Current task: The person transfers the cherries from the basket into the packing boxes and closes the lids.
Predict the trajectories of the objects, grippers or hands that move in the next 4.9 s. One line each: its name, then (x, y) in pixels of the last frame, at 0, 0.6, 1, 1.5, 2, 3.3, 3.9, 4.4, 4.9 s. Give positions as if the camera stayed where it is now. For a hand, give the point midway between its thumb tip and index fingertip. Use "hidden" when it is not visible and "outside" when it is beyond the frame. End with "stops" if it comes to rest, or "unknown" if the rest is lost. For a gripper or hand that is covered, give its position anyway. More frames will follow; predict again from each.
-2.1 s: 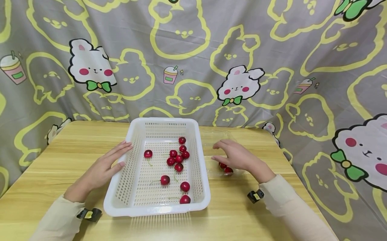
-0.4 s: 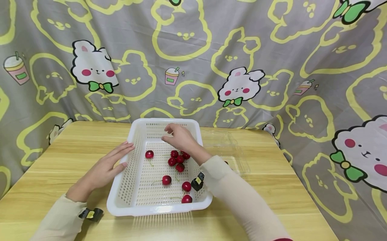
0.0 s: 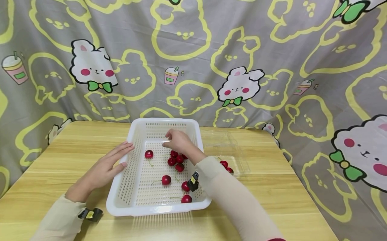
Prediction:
red cherry: (174, 154) (174, 154) (173, 153) (171, 148) (167, 144) (162, 135) (175, 120) (193, 124) (210, 133)
right hand: (164, 142) (171, 152) (172, 154) (171, 153) (164, 147) (158, 136) (172, 123) (191, 124) (208, 133)

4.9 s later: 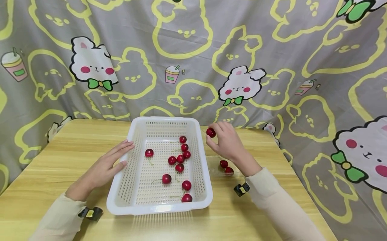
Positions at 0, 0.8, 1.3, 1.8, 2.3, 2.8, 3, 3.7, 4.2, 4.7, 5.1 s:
red cherry: (211, 133) (223, 149) (223, 159) (224, 164) (225, 165) (224, 167) (222, 170) (222, 170) (222, 170) hidden hidden
right hand: (209, 133) (221, 150) (221, 162) (221, 168) (222, 169) (221, 165) (219, 160) (198, 140) (176, 128) (159, 131) (154, 137)

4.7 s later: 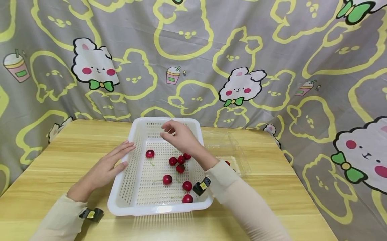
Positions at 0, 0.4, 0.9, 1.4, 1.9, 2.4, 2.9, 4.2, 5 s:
red cherry: (173, 161) (173, 161) (173, 161) (173, 161) (172, 163) (172, 163) (168, 154) (164, 142) (170, 126)
right hand: (161, 132) (156, 138) (159, 148) (165, 159) (169, 164) (171, 165) (168, 158) (160, 144) (166, 127)

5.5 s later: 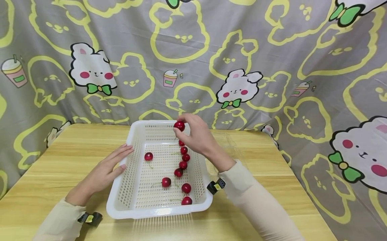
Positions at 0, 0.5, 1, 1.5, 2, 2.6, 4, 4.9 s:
red cherry: (180, 126) (198, 128) (215, 134) (226, 144) (230, 155) (231, 160) hidden (233, 166)
right hand: (176, 126) (196, 128) (215, 134) (225, 146) (229, 156) (230, 162) (200, 147) (159, 136)

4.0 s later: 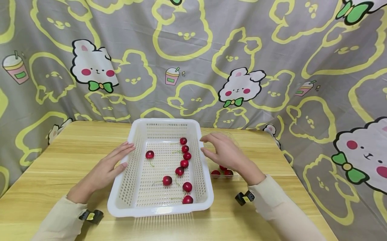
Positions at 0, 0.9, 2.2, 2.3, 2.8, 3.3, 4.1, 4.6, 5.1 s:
red cherry: (167, 181) (167, 181) (167, 181) (167, 181) (167, 181) (160, 172) (154, 161) (155, 153) (162, 143)
right hand: (201, 146) (160, 135) (157, 180) (159, 182) (163, 184) (157, 177) (150, 164) (151, 156) (157, 145)

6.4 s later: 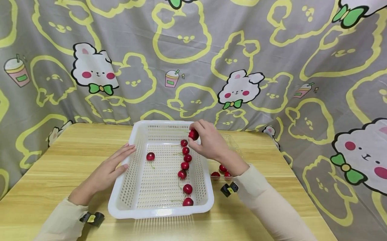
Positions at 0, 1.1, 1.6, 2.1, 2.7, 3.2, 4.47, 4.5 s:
red cherry: (193, 135) (221, 154) (222, 166) (223, 169) (221, 174) (221, 174) hidden hidden
right hand: (191, 136) (219, 156) (220, 168) (221, 172) (220, 169) (210, 157) (171, 126) (170, 126)

